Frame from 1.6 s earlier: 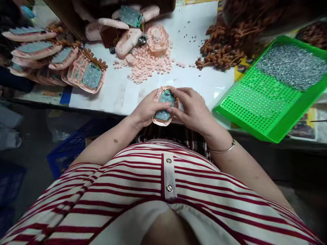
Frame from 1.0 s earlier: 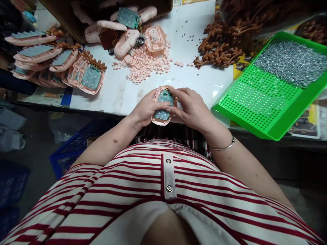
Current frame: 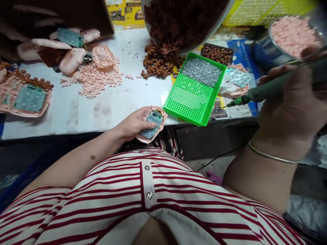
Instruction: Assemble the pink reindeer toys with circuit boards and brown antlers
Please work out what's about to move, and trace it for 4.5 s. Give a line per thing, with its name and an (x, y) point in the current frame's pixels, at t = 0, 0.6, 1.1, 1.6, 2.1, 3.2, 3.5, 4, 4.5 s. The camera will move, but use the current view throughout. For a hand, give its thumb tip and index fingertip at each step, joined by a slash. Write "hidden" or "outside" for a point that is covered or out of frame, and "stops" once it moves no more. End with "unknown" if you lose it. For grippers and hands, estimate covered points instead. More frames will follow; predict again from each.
electric screwdriver: (286, 85) (291, 91) (270, 85) (258, 95) (205, 86) (199, 80) (198, 82) (200, 80) (196, 73)
left hand: (160, 126)/(161, 116) (165, 123)/(164, 113) (166, 121)/(164, 112) (163, 123)/(163, 113) (162, 123)/(160, 113) stops
right hand: (298, 72)/(315, 53) (255, 90)/(251, 85) (223, 87)/(239, 52) (255, 90)/(240, 75) (191, 88)/(182, 74) (186, 80)/(188, 71) (177, 89)/(182, 74) (175, 88)/(176, 73) (163, 85)/(167, 78)

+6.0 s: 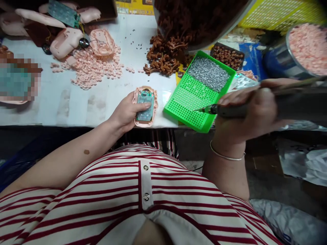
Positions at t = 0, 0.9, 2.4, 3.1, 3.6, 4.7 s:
pink toy shell with fitted circuit board: (145, 107) (146, 107) (102, 101) (105, 101) (104, 110) (110, 113)
electric screwdriver: (278, 105) (213, 122) hidden hidden hidden hidden
brown antler: hidden hidden hidden (176, 7) hidden (113, 89)
left hand: (155, 107)/(152, 97) (153, 108)/(154, 96) (107, 101)/(114, 90) (110, 100)/(115, 89) (110, 110)/(114, 95) (116, 115)/(120, 104)
right hand: (262, 90)/(259, 86) (179, 119)/(172, 103) unknown

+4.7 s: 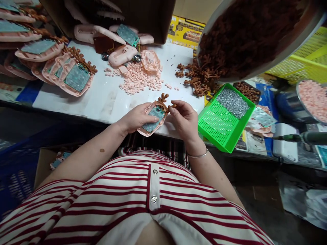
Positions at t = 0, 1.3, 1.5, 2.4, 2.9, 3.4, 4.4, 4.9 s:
pink toy shell with fitted circuit board: (153, 118) (153, 119) (151, 119) (128, 93) (63, 72) (60, 69) (83, 82) (83, 82)
brown antler: (163, 99) (160, 100) (159, 100) (131, 79) (80, 48) (62, 42) (91, 69) (91, 69)
brown antler: (171, 108) (166, 104) (165, 106) (146, 86) (104, 58) (85, 66) (104, 77) (104, 77)
open pink toy shell: (151, 61) (151, 61) (151, 61) (151, 61) (151, 61) (151, 61) (147, 65) (160, 46)
left hand: (162, 122)/(161, 112) (161, 122)/(161, 115) (161, 123)/(162, 115) (139, 102)/(140, 96) (97, 78)/(88, 62) (71, 68)/(58, 44) (113, 95)/(112, 85) (134, 98)/(130, 77)
right hand: (169, 109)/(171, 103) (167, 97)/(163, 96) (161, 103)/(162, 98) (205, 61)/(204, 65) (157, 113)/(158, 114) (151, 117)/(150, 119) (151, 62)/(151, 65) (167, 23)/(173, 38)

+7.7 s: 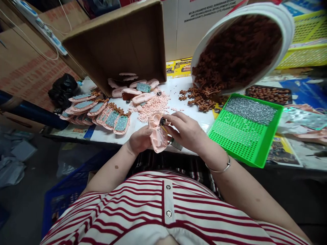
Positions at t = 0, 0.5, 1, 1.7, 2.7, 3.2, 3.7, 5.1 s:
open pink toy shell: (158, 133) (160, 134) (162, 136) (164, 134) (166, 142) (164, 141) (169, 148) (165, 145)
green circuit board with brown back: (176, 144) (177, 151) (180, 152) (181, 150) (174, 156) (176, 162) (178, 168) (181, 121)
small round black speaker: (163, 122) (165, 124) (167, 124) (173, 127) (170, 128) (167, 129) hidden (168, 134)
left hand: (153, 131)/(165, 130) (152, 129)/(161, 129) (156, 131)/(165, 131) (161, 132)/(171, 126) (164, 138)/(174, 129) (174, 135)/(175, 131) (177, 140)/(179, 139) (174, 136)/(173, 137)
right hand: (166, 126)/(159, 118) (169, 128)/(163, 123) (169, 128)/(166, 125) (176, 132)/(173, 127) (175, 130)/(170, 126) (172, 130)/(170, 128) (169, 138)/(166, 131) (180, 114)/(183, 125)

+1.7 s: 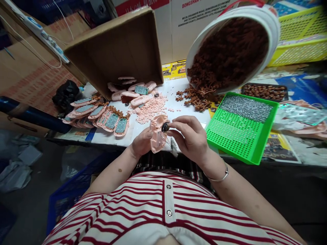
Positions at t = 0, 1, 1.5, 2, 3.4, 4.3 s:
open pink toy shell: (159, 133) (161, 141) (159, 140) (163, 147) (160, 145) (164, 148)
green circuit board with brown back: (174, 148) (169, 155) (170, 160) (172, 166) (175, 121) (177, 123)
small round black speaker: (166, 127) (164, 128) (161, 129) hidden (163, 133) (164, 136)
left hand: (155, 132)/(166, 126) (158, 137)/(169, 128) (168, 134)/(170, 131) (169, 138)/(173, 138) (169, 136)/(169, 136) (171, 140)/(172, 139)
right hand: (169, 131)/(165, 126) (168, 129)/(164, 126) (166, 130)/(164, 128) (163, 137)/(160, 131) (172, 114)/(178, 124) (174, 118)/(176, 126)

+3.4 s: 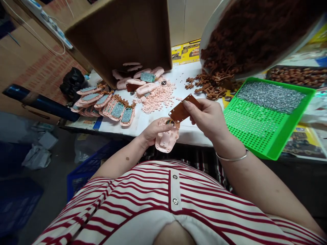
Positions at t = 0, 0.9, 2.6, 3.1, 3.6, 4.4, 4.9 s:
open pink toy shell: (167, 135) (171, 138) (172, 137) (173, 139) (173, 141) (172, 140) (170, 140)
green circuit board with brown back: (184, 110) (185, 113) (186, 121) (184, 117) (181, 118) (180, 116) (177, 117)
left hand: (176, 125)/(176, 127) (178, 130)/(179, 129) (178, 132)/(179, 128) (180, 133)/(178, 131) (177, 136)/(180, 131) (176, 134)/(177, 129) (168, 133)/(171, 126)
right hand: (182, 102)/(186, 114) (183, 106)/(185, 115) (186, 114)/(190, 117) (175, 122)/(179, 115) (180, 119)/(180, 112) (180, 111)/(175, 108) (174, 119)/(172, 110)

